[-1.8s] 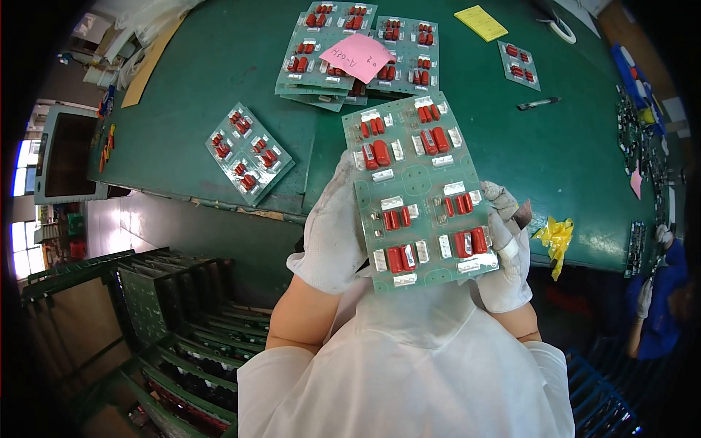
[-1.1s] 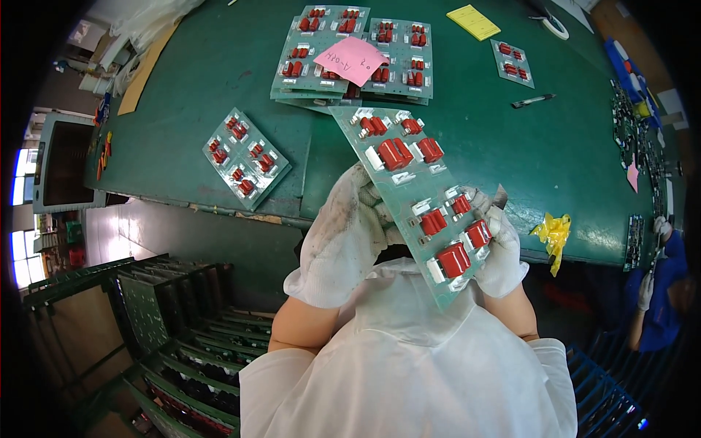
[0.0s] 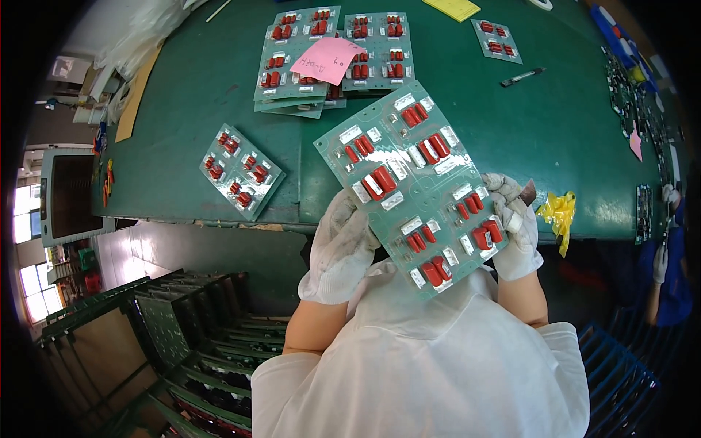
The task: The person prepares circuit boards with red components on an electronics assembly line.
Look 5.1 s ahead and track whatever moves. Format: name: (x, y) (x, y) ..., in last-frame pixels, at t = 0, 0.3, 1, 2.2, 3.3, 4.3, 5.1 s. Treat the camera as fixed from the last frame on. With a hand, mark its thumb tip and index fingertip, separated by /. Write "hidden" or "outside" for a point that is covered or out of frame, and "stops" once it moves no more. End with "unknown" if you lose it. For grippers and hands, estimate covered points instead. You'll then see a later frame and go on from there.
green circuit board with red components: (414, 191) (411, 192) (406, 185) (429, 211) (430, 206) (425, 197) (432, 214)
small metal blade: (528, 194) (519, 188) (517, 182) (520, 165) (519, 161) (505, 145) (540, 168)
left hand: (367, 213)/(369, 178) (367, 206)/(367, 174) (378, 235)/(371, 198) (393, 234)/(330, 178) (376, 219)/(331, 179) (369, 203)/(337, 165) (366, 246)/(372, 224)
right hand: (499, 211)/(487, 175) (501, 206)/(479, 176) (503, 183)/(479, 170) (512, 172)/(502, 163) (511, 170)/(502, 160) (497, 152)/(492, 142) (533, 161)/(507, 160)

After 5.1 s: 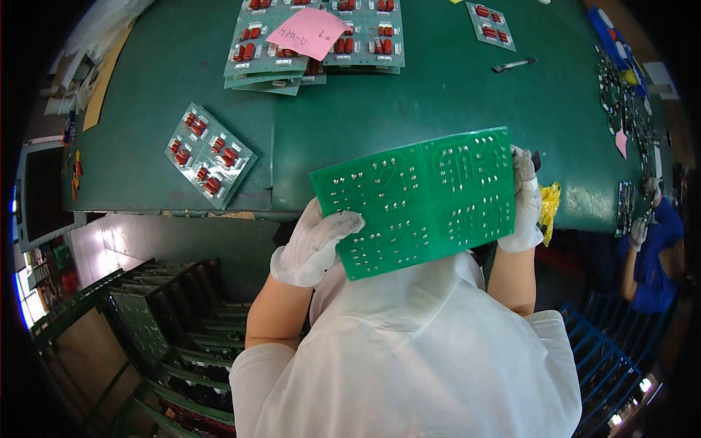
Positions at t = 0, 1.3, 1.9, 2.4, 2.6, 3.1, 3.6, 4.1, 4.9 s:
green circuit board with red components: (421, 203) (413, 195) (407, 197) (406, 197) (406, 196) (406, 195) (405, 197) (411, 201) (423, 206)
small metal blade: (536, 161) (511, 158) (507, 158) (505, 158) (502, 158) (498, 160) (497, 161) (501, 159) (507, 159)
left hand: (348, 236)/(355, 211) (285, 182)/(350, 159) (282, 190)/(337, 157) (296, 184)/(351, 165) (292, 187)/(344, 167) (303, 187)/(348, 169) (309, 184)/(363, 174) (285, 190)/(367, 174) (308, 189)/(380, 177)
right hand: (529, 153)/(501, 149) (506, 153)/(471, 158) (500, 153)/(471, 158) (501, 156)/(468, 154) (497, 156)/(471, 158) (490, 160)/(474, 161) (488, 161)/(470, 160) (495, 159)/(477, 158) (501, 161)/(478, 157)

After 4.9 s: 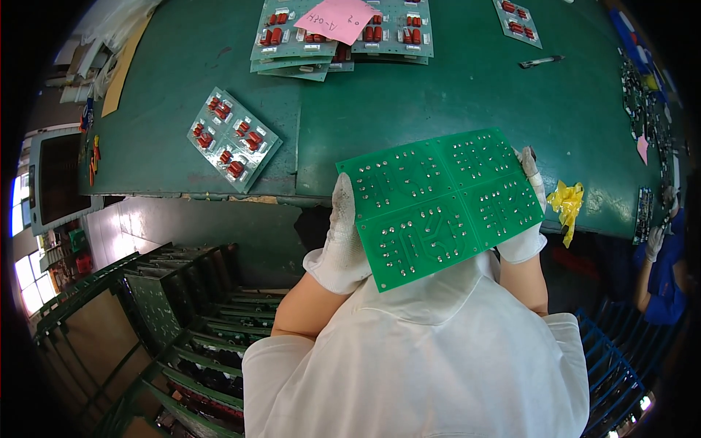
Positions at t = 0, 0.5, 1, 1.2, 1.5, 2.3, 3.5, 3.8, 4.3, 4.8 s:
green circuit board with red components: (449, 197) (446, 198) (443, 195) (443, 194) (442, 193) (436, 191) (407, 212) (401, 211) (396, 206) (399, 201)
small metal blade: (532, 154) (531, 153) (530, 153) (529, 152) (528, 152) (524, 151) (529, 182) (526, 184) (524, 184) (516, 172)
left hand: (335, 173)/(407, 166) (331, 175)/(406, 167) (326, 175)/(407, 168) (317, 172)/(405, 164) (340, 174)/(411, 169) (315, 165)/(407, 166) (289, 190)/(341, 163) (286, 175)/(330, 148) (267, 185)/(304, 158) (268, 177)/(309, 154)
right hand: (526, 156)/(504, 151) (524, 155)/(501, 150) (524, 153)/(502, 150) (523, 152)/(499, 149) (522, 151)/(499, 149) (518, 149)/(495, 150) (508, 185)/(492, 167) (504, 189)/(491, 169) (512, 176)/(492, 167) (501, 167)/(483, 163)

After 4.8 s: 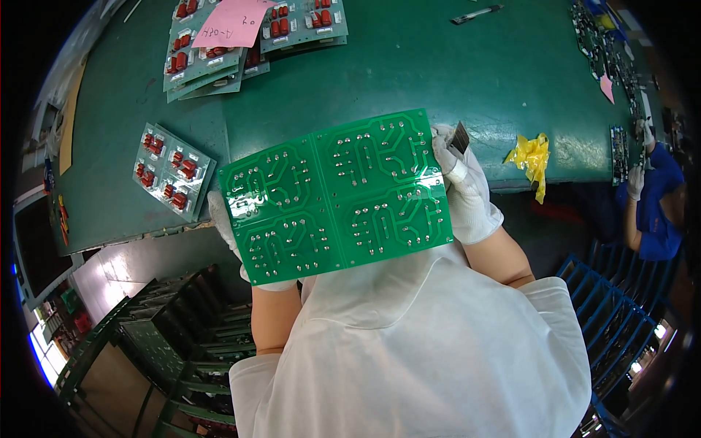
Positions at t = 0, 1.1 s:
green circuit board with red components: (332, 199) (305, 214)
small metal blade: (460, 138) (437, 143)
left hand: (204, 205)/(236, 172) (211, 223)/(226, 195)
right hand: (439, 137)/(421, 136) (409, 159)/(395, 145)

